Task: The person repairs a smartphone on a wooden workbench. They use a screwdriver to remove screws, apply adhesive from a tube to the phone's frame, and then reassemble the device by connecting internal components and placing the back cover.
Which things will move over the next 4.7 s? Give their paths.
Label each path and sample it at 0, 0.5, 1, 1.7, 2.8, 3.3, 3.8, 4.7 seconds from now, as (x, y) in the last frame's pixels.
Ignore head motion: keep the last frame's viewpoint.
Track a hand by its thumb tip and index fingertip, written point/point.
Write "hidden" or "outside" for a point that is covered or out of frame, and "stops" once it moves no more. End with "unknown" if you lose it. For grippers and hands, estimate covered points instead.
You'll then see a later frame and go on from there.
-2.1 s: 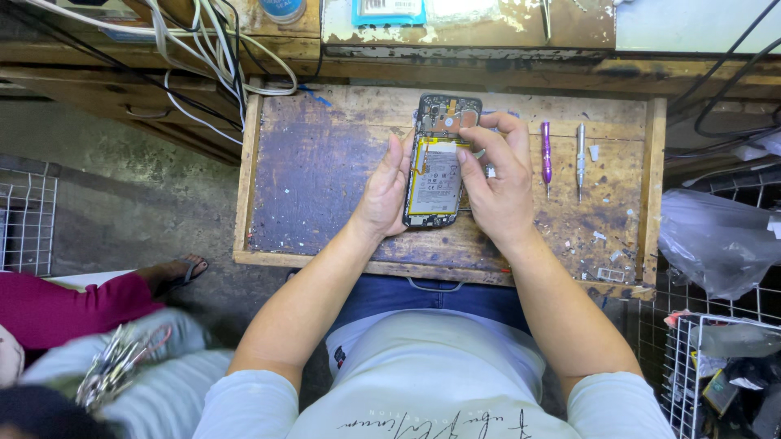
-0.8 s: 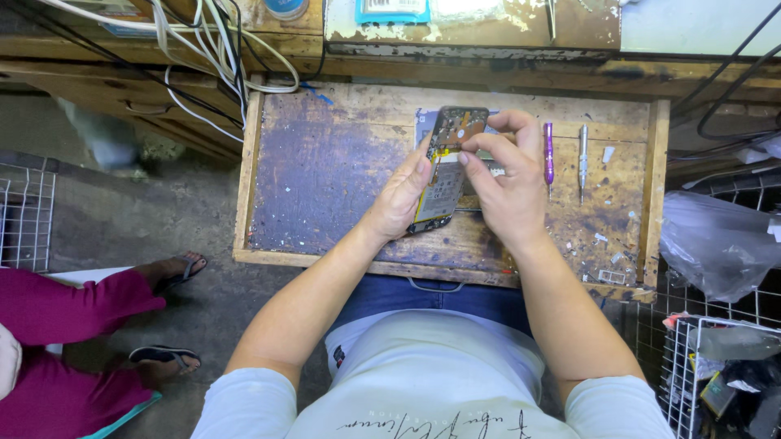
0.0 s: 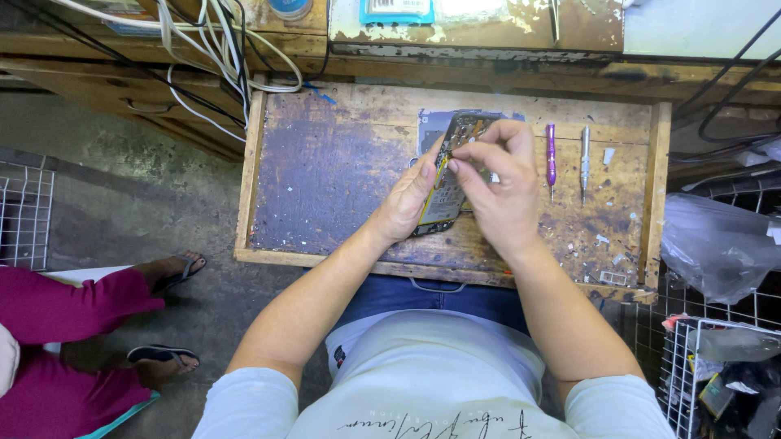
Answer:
opened smartphone: (451, 173) (448, 172) (397, 132) (388, 132) (426, 154) (434, 157) (426, 152) (426, 153)
yellow-edged phone battery: (443, 190) (441, 189) (400, 149) (393, 149) (421, 172) (426, 177) (424, 170) (424, 170)
left hand: (429, 165)/(457, 132) (424, 156)/(461, 129) (342, 128)/(398, 96) (332, 130)/(388, 94) (374, 142)/(433, 132) (398, 150)/(442, 127) (373, 137)/(441, 130) (384, 138)/(440, 131)
right hand: (452, 167)/(458, 155) (455, 171)/(464, 164) (487, 163)/(496, 154) (473, 136)/(475, 135) (441, 146)/(442, 129) (438, 147)/(441, 137) (457, 186)/(462, 173) (455, 171)/(460, 139)

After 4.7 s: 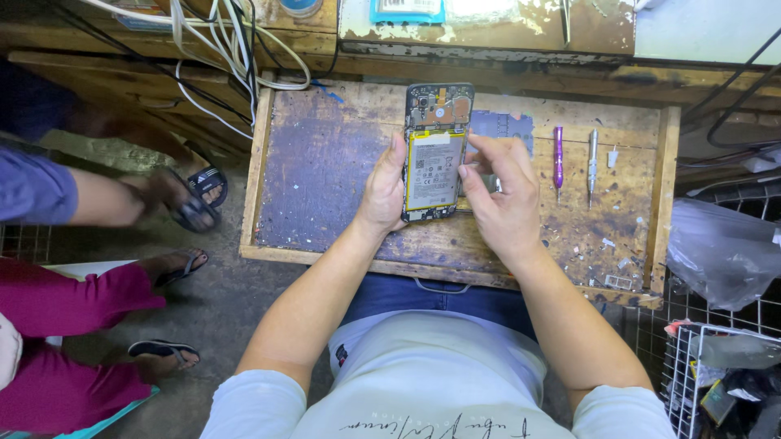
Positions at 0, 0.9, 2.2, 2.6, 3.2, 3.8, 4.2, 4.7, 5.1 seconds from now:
right hand: (464, 171)/(470, 140) (449, 211)/(446, 190) (448, 202)/(446, 183) (448, 202)/(446, 182) (449, 198)/(449, 181) (453, 205)/(445, 177) (452, 203)/(448, 176) stops

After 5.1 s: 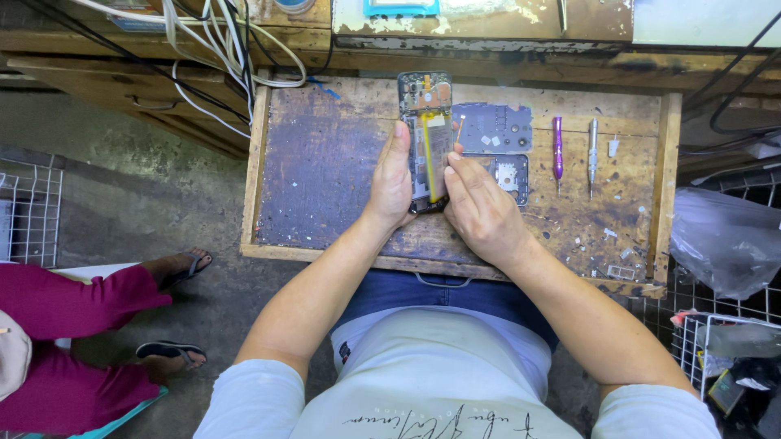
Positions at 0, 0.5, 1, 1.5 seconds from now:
opened smartphone: (426, 141) (440, 135) (473, 129) (443, 130)
yellow-edged phone battery: (437, 156) (458, 173) (457, 170) (457, 166)
left hand: (395, 124)/(441, 118) (435, 141)/(436, 97) (490, 156)/(482, 97) (443, 130)/(449, 91)
right hand: (455, 195)/(450, 167) (432, 205)/(463, 141) (460, 189)/(465, 156) (453, 191)/(461, 137)

